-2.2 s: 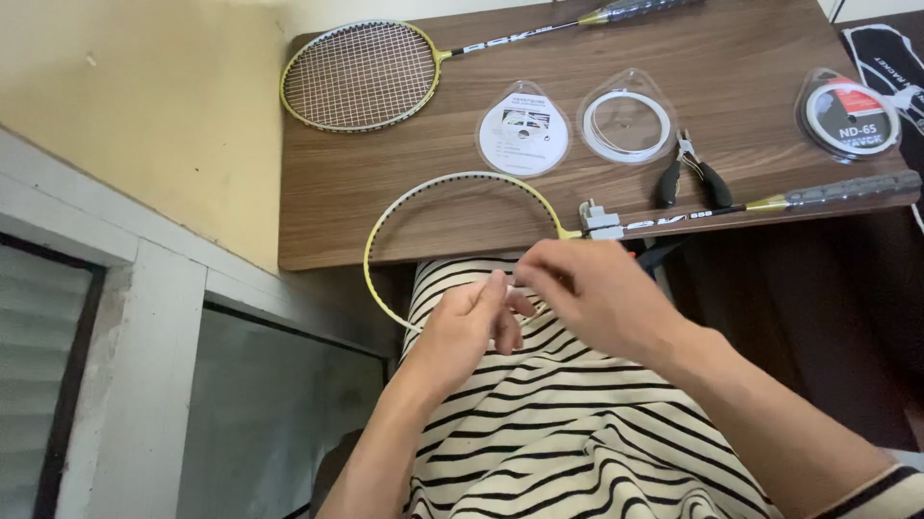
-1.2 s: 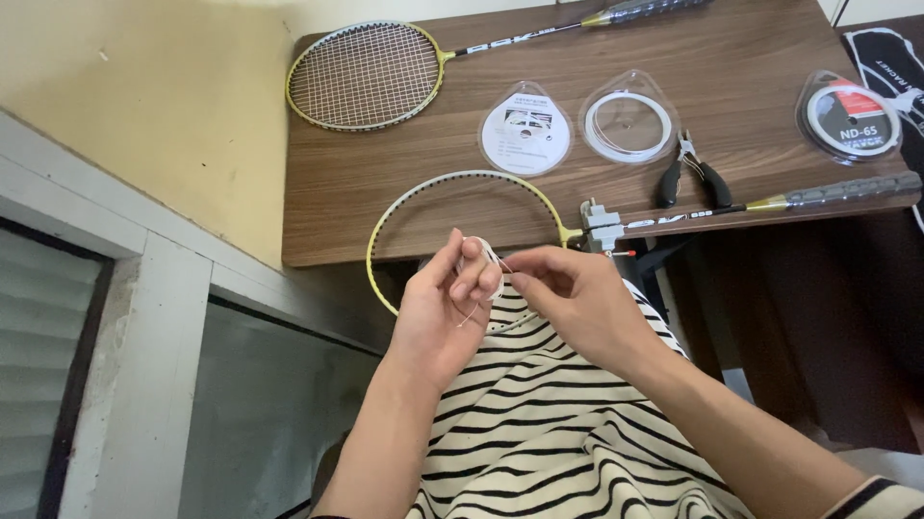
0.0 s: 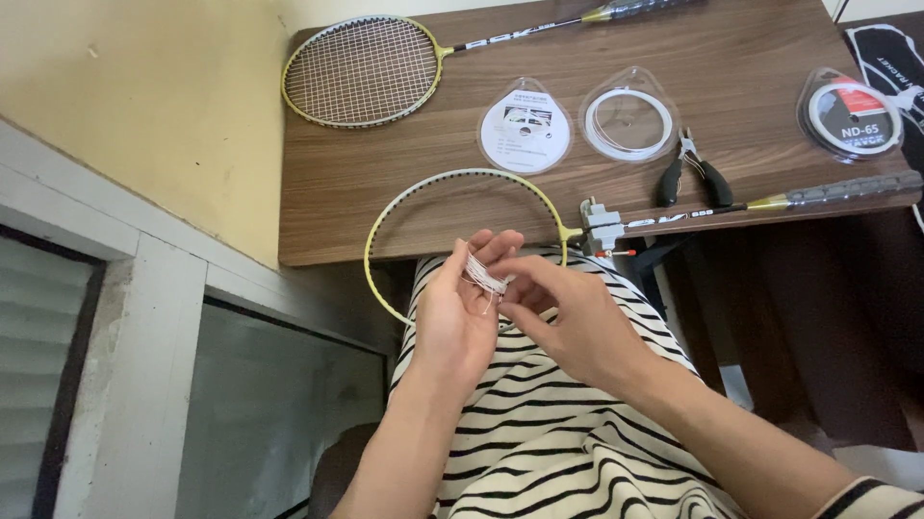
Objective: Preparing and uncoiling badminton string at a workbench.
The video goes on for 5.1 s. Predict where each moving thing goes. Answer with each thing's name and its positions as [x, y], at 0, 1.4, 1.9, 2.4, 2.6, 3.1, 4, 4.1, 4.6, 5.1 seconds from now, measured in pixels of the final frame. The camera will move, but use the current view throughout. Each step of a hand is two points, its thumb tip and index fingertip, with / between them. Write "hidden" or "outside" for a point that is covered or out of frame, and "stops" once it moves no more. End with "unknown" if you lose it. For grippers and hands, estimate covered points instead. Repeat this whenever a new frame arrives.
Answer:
small coil of white badminton string: [484, 275] [484, 254] [484, 254] [503, 260] [496, 251] [488, 248] [482, 257] [476, 256] [502, 262] [506, 259]
left hand: [451, 244]/[487, 235] [496, 241]/[515, 237] [494, 237]/[521, 238] [497, 245]/[515, 236] [511, 243]/[526, 240] [510, 235]/[514, 240] [492, 247]/[507, 242] [489, 247]/[501, 239] [499, 251]/[515, 253] [510, 263]/[530, 276]
right hand: [505, 312]/[493, 276] [504, 291]/[504, 277] [503, 284]/[510, 279] [510, 279]/[514, 279] [512, 279]/[514, 281] [505, 273]/[504, 271] [502, 287]/[508, 284] [500, 286]/[504, 283] [508, 275]/[508, 285] [519, 272]/[521, 279]

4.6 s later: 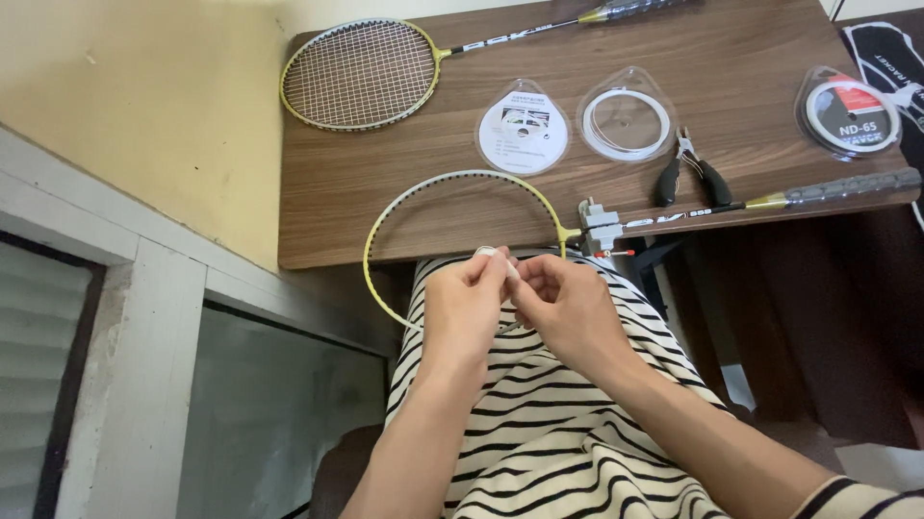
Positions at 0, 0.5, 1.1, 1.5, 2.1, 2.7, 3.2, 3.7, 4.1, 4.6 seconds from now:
small coil of white badminton string: [502, 264] [506, 262] [505, 255] [506, 251] [504, 262] [517, 293] [492, 257] [489, 239] [505, 248] [497, 251]
left hand: [499, 253]/[515, 255] [510, 266]/[530, 278] [496, 256]/[510, 255] [489, 252]/[506, 255] [515, 258]/[507, 226] [510, 257]/[531, 255] [468, 229]/[490, 220] [458, 219]/[477, 205] [479, 224]/[498, 210] [464, 229]/[485, 212]
right hand: [508, 277]/[508, 287] [520, 274]/[521, 281] [520, 264]/[518, 274] [518, 262]/[518, 268] [521, 269]/[521, 287] [529, 281]/[532, 291] [548, 251]/[535, 252] [528, 271]/[505, 283] [526, 255]/[512, 259] [539, 246]/[517, 251]

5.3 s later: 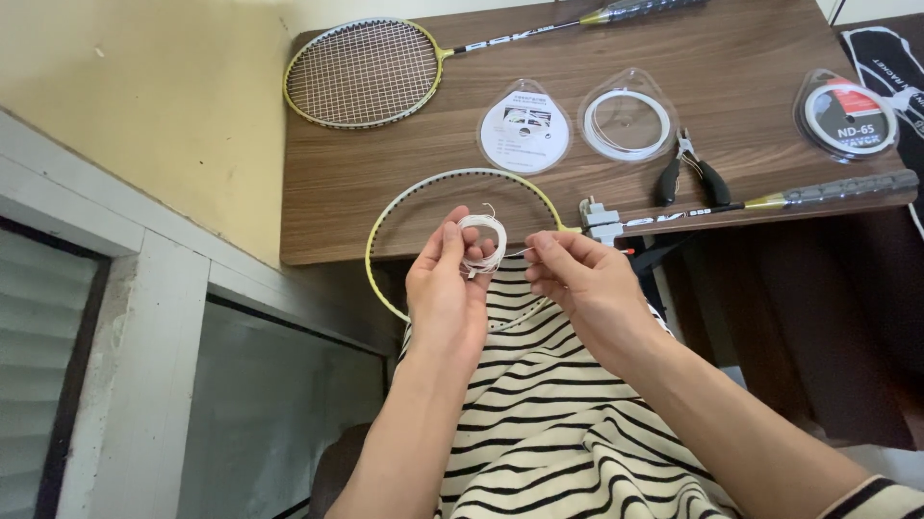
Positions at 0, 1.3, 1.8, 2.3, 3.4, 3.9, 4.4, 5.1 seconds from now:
small coil of white badminton string: [481, 244] [500, 265] [503, 276] [501, 283] [487, 267] [504, 269] [520, 277] [524, 280]
left hand: [448, 227]/[464, 210] [469, 222]/[493, 243] [485, 240]/[476, 242] [489, 240]/[505, 280] [465, 229]/[476, 252] [483, 234]/[506, 257] [501, 239]/[526, 263] [510, 242]/[528, 264]
right hand: [546, 238]/[529, 246] [513, 272]/[505, 280] [515, 282]/[512, 289] [513, 289]/[508, 293] [504, 283]/[496, 271] [511, 282]/[515, 273] [519, 271]/[512, 275] [520, 270]/[515, 287]

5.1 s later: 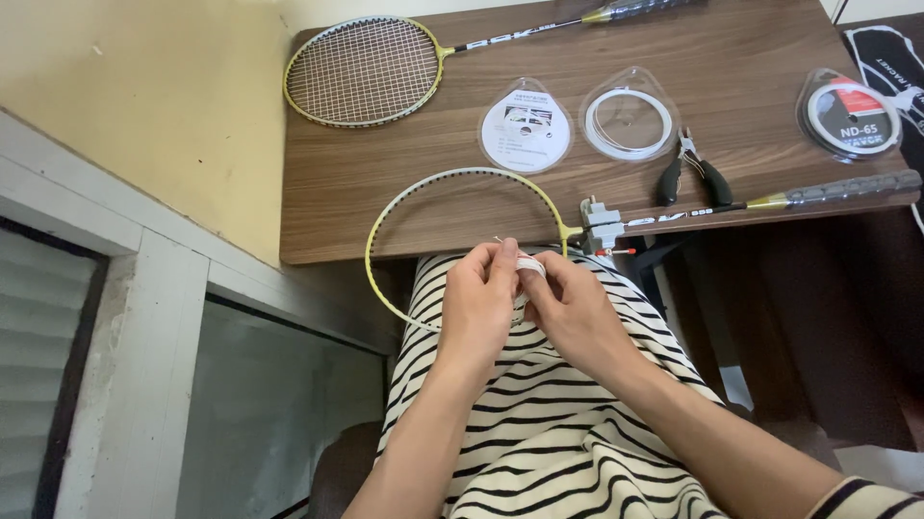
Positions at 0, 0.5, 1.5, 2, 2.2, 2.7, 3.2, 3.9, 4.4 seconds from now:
small coil of white badminton string: [525, 280] [520, 278] [488, 277] [499, 277] [511, 281] [501, 288] [507, 283] [500, 279] [495, 279]
left hand: [511, 241]/[529, 263] [503, 237]/[526, 261] [464, 244]/[483, 255] [486, 244]/[497, 254] [498, 247]/[505, 257] [488, 246]/[500, 254] [500, 247]/[515, 255] [483, 244]/[500, 252] [475, 245]/[492, 252]
right hand: [521, 269]/[516, 287] [518, 275]/[515, 287] [510, 281]/[510, 270] [509, 278]/[507, 266] [520, 272]/[517, 263] [505, 289]/[498, 277] [517, 270]/[514, 260] [519, 261]/[511, 259] [518, 262]/[517, 241]

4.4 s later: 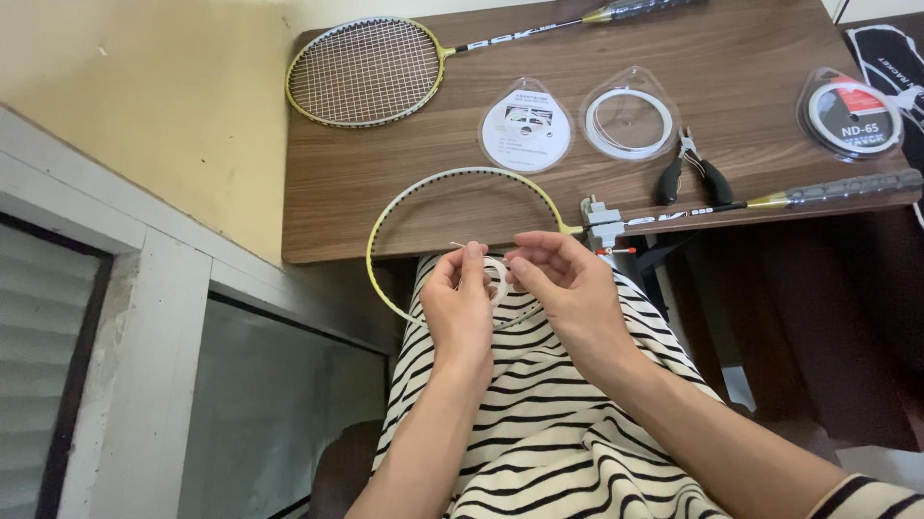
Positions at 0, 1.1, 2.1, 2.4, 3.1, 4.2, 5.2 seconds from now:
small coil of white badminton string: [495, 280] [498, 277] [513, 281] [515, 286] [515, 289] stops
left hand: [474, 246]/[492, 253] [477, 238]/[496, 245] [501, 248]/[510, 256] [489, 243]/[506, 253] [493, 253]/[481, 255] [503, 253]/[501, 255] [521, 294]/[527, 278]
right hand: [517, 263]/[517, 242] [528, 261]/[518, 268] [520, 266]/[521, 269] [529, 261]/[531, 257] [526, 268]/[524, 263] [526, 265]/[524, 262] [525, 275]/[528, 269]

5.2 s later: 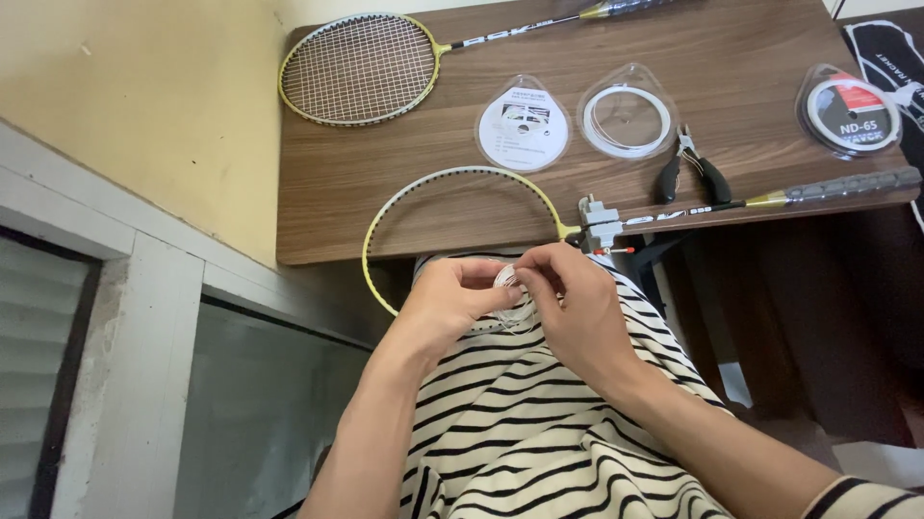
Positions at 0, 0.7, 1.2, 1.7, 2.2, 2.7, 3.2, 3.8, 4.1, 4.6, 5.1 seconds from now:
left hand: [519, 292]/[525, 275] [510, 257]/[479, 210] [465, 236]/[462, 222] [493, 256]/[497, 247] [512, 274]/[516, 250] [516, 283]/[515, 244] [512, 265]/[512, 257] [518, 265]/[517, 244] [519, 263]/[521, 250] [505, 255]/[505, 245] [500, 254]/[501, 243]
right hand: [523, 272]/[526, 266] [524, 266]/[524, 265] [528, 264]/[527, 266] [522, 267]/[522, 264] [523, 268]/[523, 266] [524, 263]/[524, 264] [522, 262]/[518, 259] [520, 254]/[511, 254] [519, 253]/[516, 256] [529, 252]/[524, 241] [534, 249]/[521, 237]

